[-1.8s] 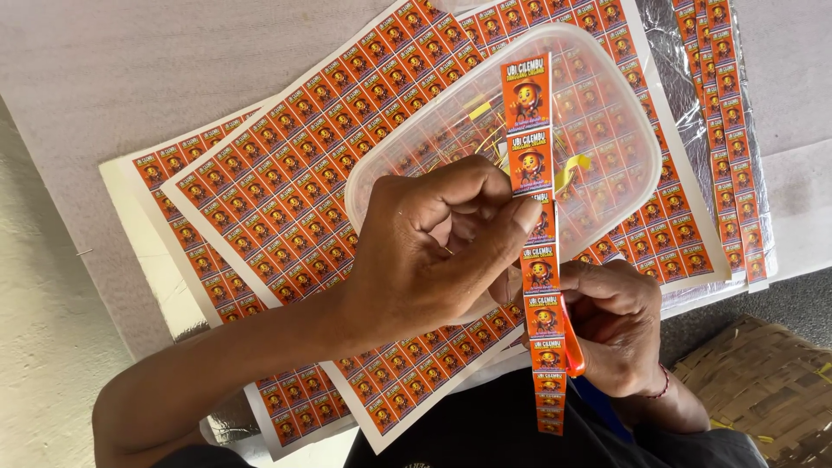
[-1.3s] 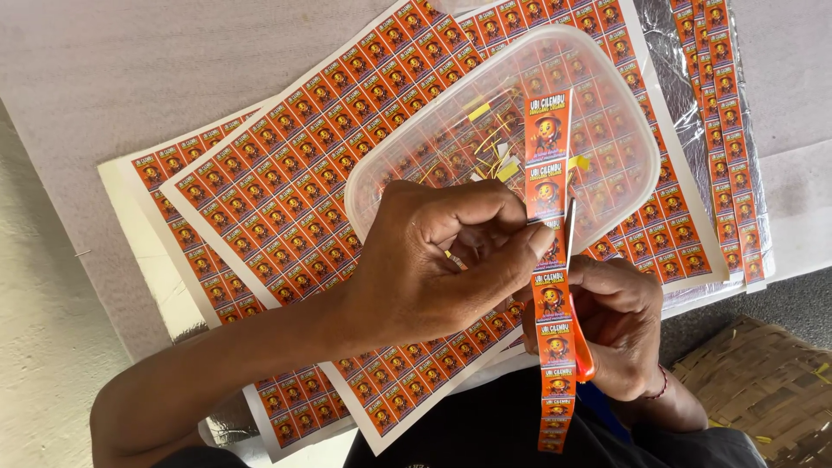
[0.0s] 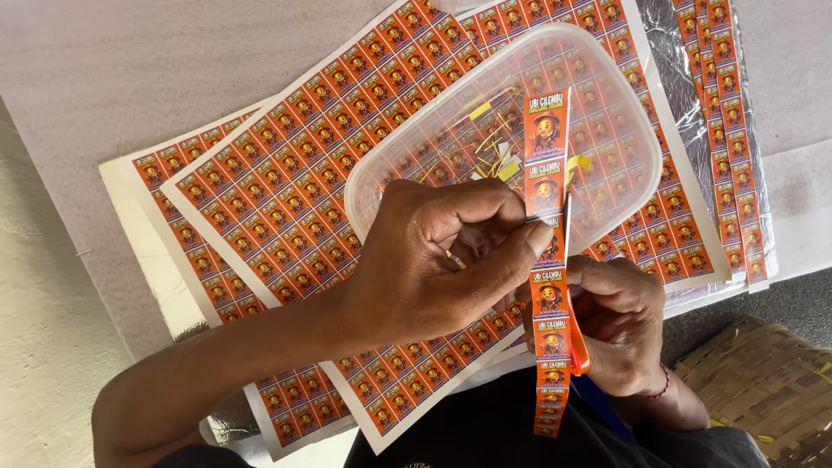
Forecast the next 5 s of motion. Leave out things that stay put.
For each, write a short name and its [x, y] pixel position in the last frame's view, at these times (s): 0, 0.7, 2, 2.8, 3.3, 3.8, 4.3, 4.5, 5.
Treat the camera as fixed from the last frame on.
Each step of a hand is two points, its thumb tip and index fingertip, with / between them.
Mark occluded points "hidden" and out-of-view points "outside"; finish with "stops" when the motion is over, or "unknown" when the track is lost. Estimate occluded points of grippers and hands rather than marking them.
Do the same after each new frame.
strip of orange stickers: [549, 270] [548, 266] [540, 280] [551, 294] stops
left hand: [550, 233]/[510, 264] [550, 233]/[503, 267] [545, 218]/[506, 267] [554, 235]/[496, 271] [554, 233]/[494, 272] [552, 229]/[489, 272] stops

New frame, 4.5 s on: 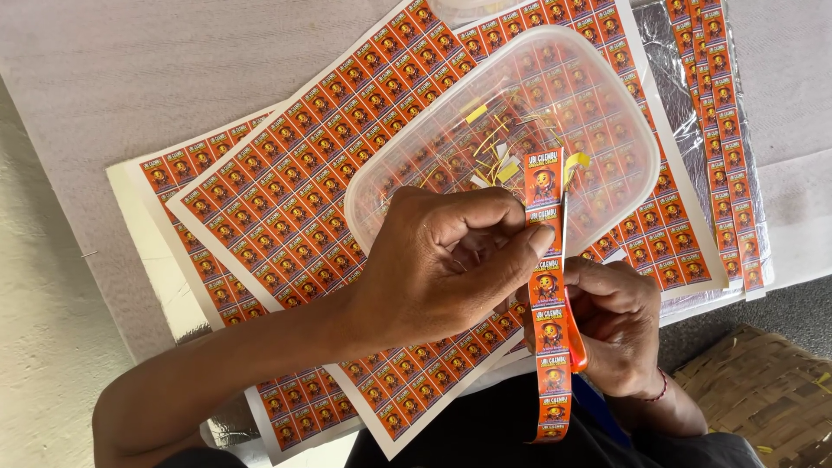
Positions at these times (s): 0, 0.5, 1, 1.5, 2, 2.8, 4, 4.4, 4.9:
strip of orange stickers: [547, 294] [549, 293] [549, 296] [543, 309] [553, 334] [555, 332] [556, 332] [553, 332] [516, 300]
orange-handled scissors: [566, 287] [565, 285] [565, 287] [560, 298] [573, 295] [572, 292] [569, 288] [567, 287] [626, 259]
left hand: [552, 237]/[492, 271] [553, 235]/[493, 270] [564, 256]/[517, 273] [538, 217]/[502, 254] [554, 247]/[510, 279] [553, 241]/[512, 273] [554, 242]/[504, 274] [552, 239]/[503, 275] [509, 235]/[476, 275]
right hand: [525, 328]/[526, 297] [529, 321]/[527, 295] [533, 316]/[526, 292] [533, 333]/[517, 292] [548, 338]/[530, 304] [542, 335]/[528, 297] [530, 326]/[529, 302] [531, 320]/[527, 295] [629, 325]/[581, 271]

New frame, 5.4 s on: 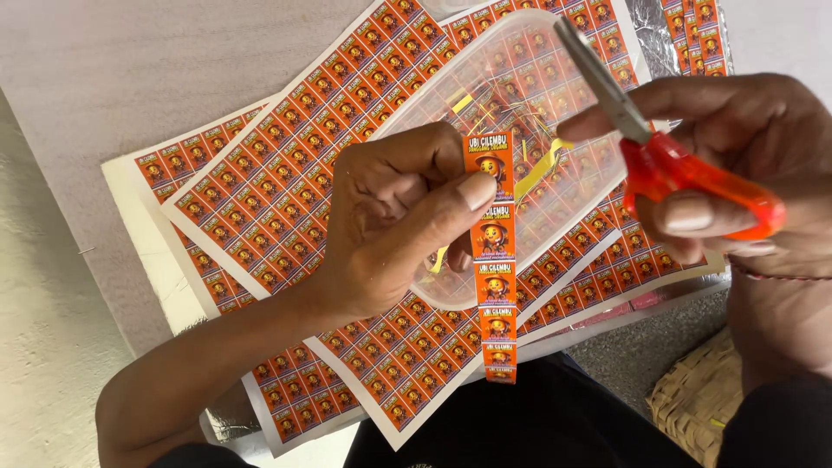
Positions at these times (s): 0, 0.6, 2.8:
strip of orange stickers: [495, 260] [507, 225] hidden
orange-handled scissors: [655, 149] [681, 123] hidden
left hand: [484, 187]/[460, 225] [491, 148]/[473, 187] [555, 363]/[564, 285]
right hand: [669, 218]/[599, 134] [686, 196]/[603, 103] unknown

